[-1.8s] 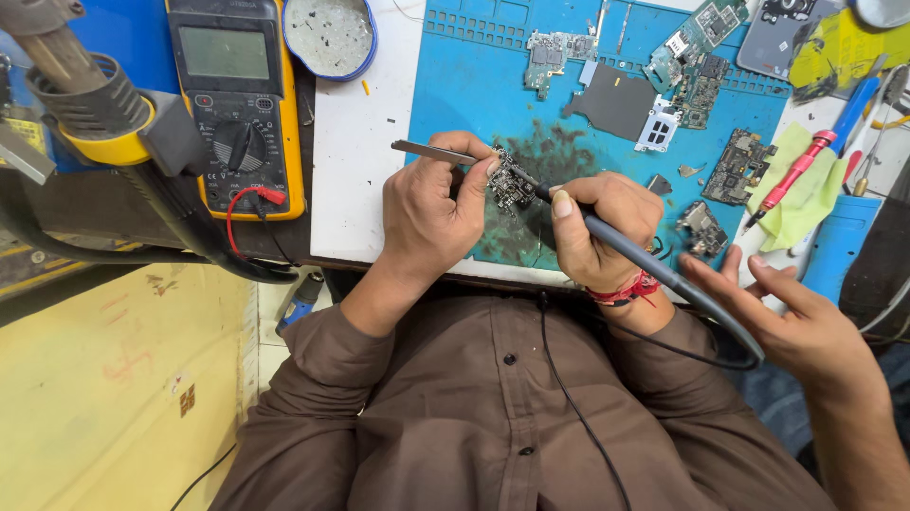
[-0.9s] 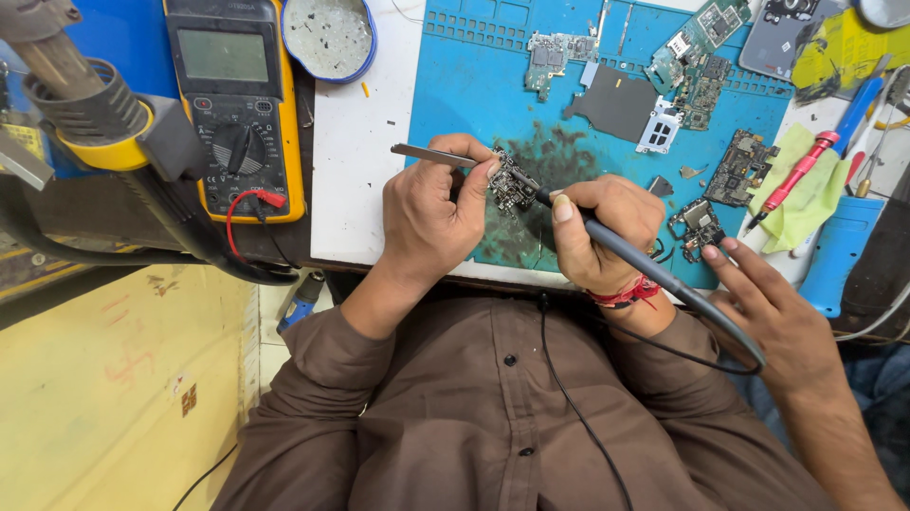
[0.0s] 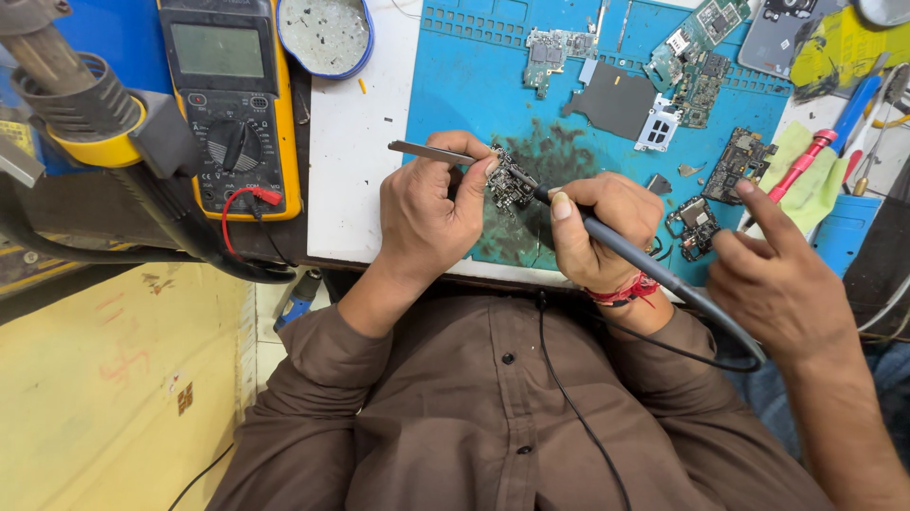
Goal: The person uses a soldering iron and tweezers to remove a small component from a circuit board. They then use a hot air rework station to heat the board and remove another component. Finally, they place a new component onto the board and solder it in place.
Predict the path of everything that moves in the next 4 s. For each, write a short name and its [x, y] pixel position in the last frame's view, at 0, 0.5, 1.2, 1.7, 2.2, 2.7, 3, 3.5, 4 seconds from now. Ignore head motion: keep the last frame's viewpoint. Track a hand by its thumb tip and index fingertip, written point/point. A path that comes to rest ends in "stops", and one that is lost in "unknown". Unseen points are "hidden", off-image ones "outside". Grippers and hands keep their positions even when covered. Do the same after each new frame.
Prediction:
gray soldering iron: [614, 238] [613, 240] [610, 240] [655, 258] [727, 259] [703, 238] [583, 269] [666, 179] [666, 209]
dark circuit board with silver shield: [692, 227] [692, 227] [692, 227] [692, 227] [684, 228] [655, 122] [652, 126] [645, 129] [643, 155]
right hand: [559, 192]/[564, 198] [558, 193]/[565, 199] [555, 192]/[564, 200] [628, 215]/[637, 186] [676, 235]/[731, 227] [683, 185]/[722, 176] [551, 239]/[568, 216] [630, 166]/[678, 105] [608, 191]/[687, 142]

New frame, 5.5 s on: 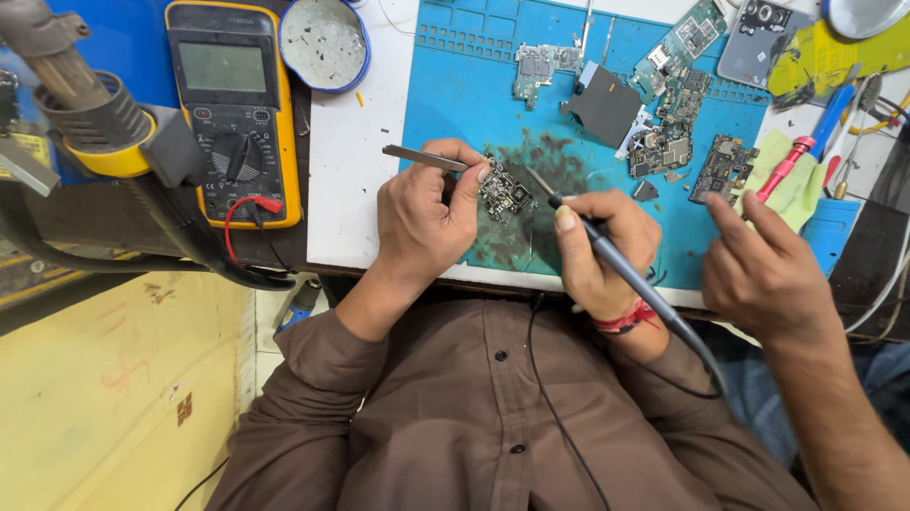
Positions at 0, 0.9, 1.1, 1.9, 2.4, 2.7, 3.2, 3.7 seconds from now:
metal tweezers: [434, 160] [445, 163] [445, 164] [454, 164] stops

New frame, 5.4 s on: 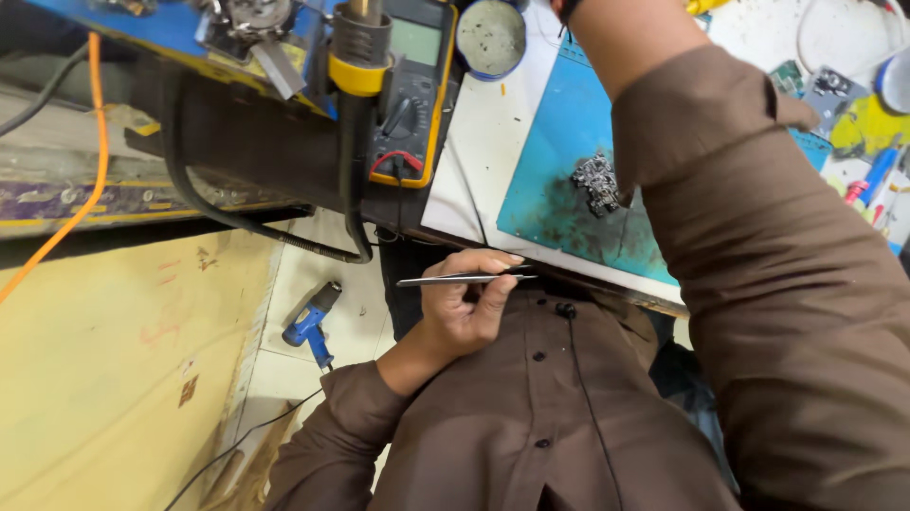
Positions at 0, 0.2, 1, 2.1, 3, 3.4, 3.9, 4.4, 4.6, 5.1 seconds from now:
metal tweezers: [464, 280] [472, 276] [690, 63] [690, 80] [690, 80] [690, 80] [690, 80] [703, 87] [727, 92] [811, 186]
dark circuit board with silver shield: hidden hidden hidden hidden [754, 286] [700, 248] [612, 193] stops
larger rectangular dark circuit board: [787, 202] [787, 202] hidden [702, 213] [607, 184] [564, 133] [588, 132] stops
black and yellow hot air gun: [358, 77] [358, 77] [358, 77] [358, 77] [358, 77] [358, 77] [358, 77] [328, 78] [327, 75] [333, 30]
left hand: [508, 278]/[494, 265] [517, 279]/[507, 265] [666, 90]/[661, 71] [563, 276]/[563, 265] [584, 217]/[613, 140] [565, 173]/[550, 105] [299, 188]/[231, 172] [334, 174]/[288, 167] [334, 165]/[292, 157] [340, 144]/[285, 124]

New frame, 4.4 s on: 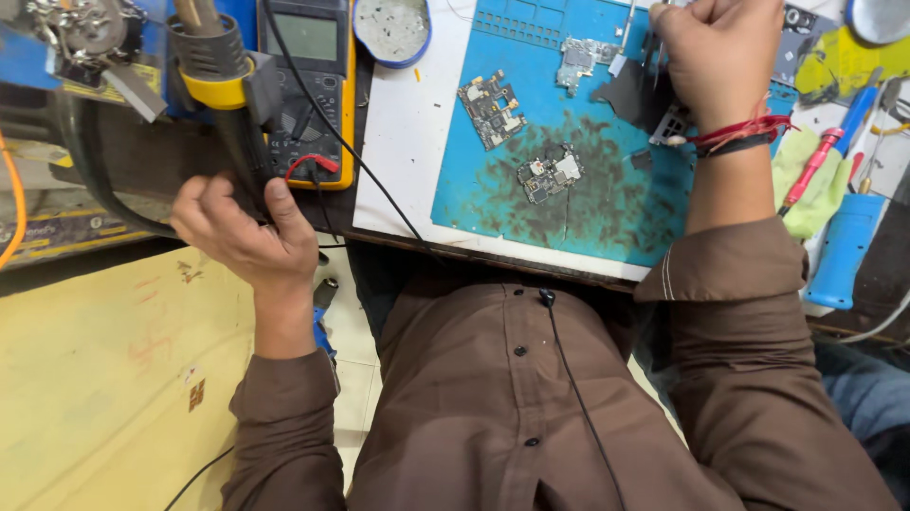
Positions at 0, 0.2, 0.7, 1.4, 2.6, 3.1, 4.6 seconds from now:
metal tweezers: [654, 40] [679, 43] [768, 142] [558, 230] [595, 152] [634, 237] [604, 249]
black and yellow hot air gun: [219, 89] [218, 86] [166, 41] [573, 200] [491, 215] [553, 122] [537, 117]
left hand: [277, 181]/[233, 178] [275, 171]/[235, 168] [259, 153]/[205, 139] [523, 374]/[510, 355] [323, 234]/[334, 195] outside/[571, 57] [554, 9]/[551, 62]
right hand: outside/[688, 18] outside [757, 154]/[769, 120] [516, 239]/[535, 233] [530, 193]/[577, 146] [629, 230]/[629, 203] [581, 245]/[596, 227]

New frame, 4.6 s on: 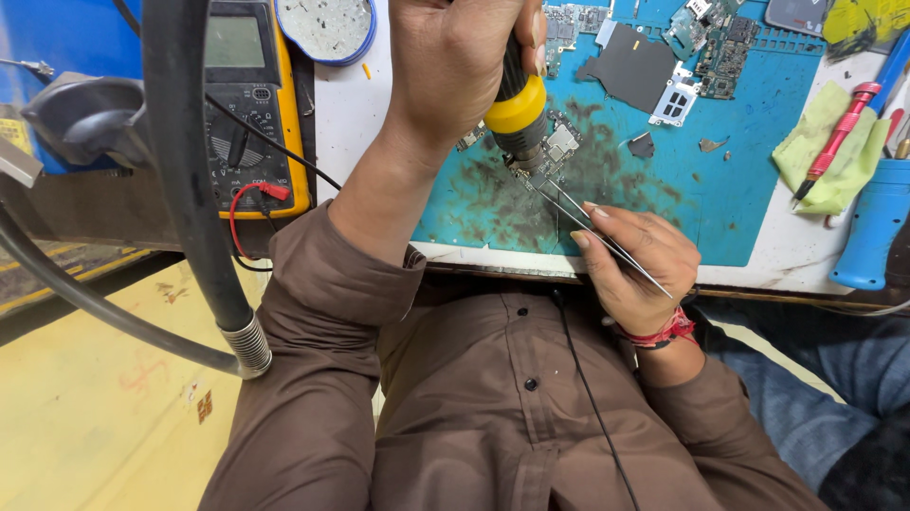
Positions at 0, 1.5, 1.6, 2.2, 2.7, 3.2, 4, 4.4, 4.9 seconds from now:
black and yellow hot air gun: [515, 105] [514, 108] [515, 108] [520, 109] [526, 116] [529, 123] [525, 125] [520, 117] [521, 114]
left hand: outside/[525, 37] outside/[532, 17] outside/[533, 18] outside/[537, 25] outside/[555, 19] outside/[562, 35] outside/[567, 30] outside/[548, 37] outside/[530, 46]

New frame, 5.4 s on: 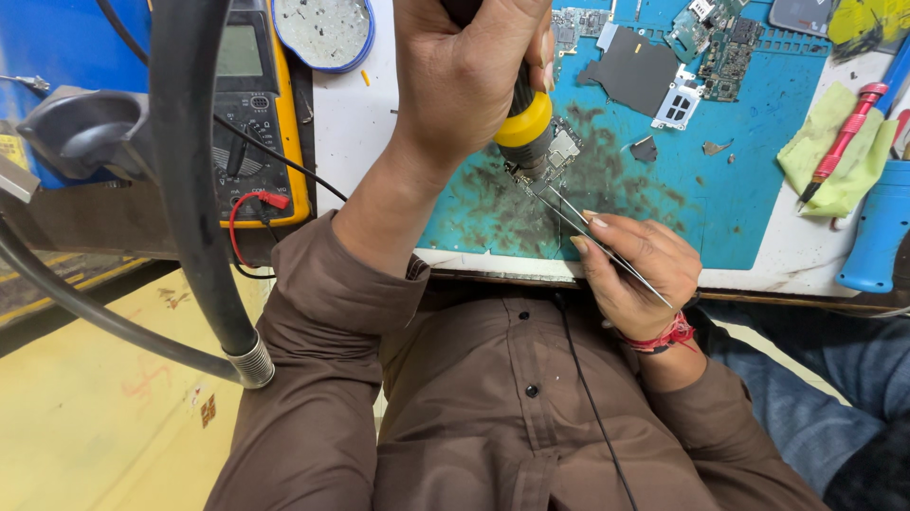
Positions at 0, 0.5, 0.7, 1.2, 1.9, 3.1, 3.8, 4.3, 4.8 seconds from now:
left hand: outside/[541, 45] outside/[538, 44] outside/[539, 46] outside/[539, 44] outside/[533, 17] outside/[535, 34] stops

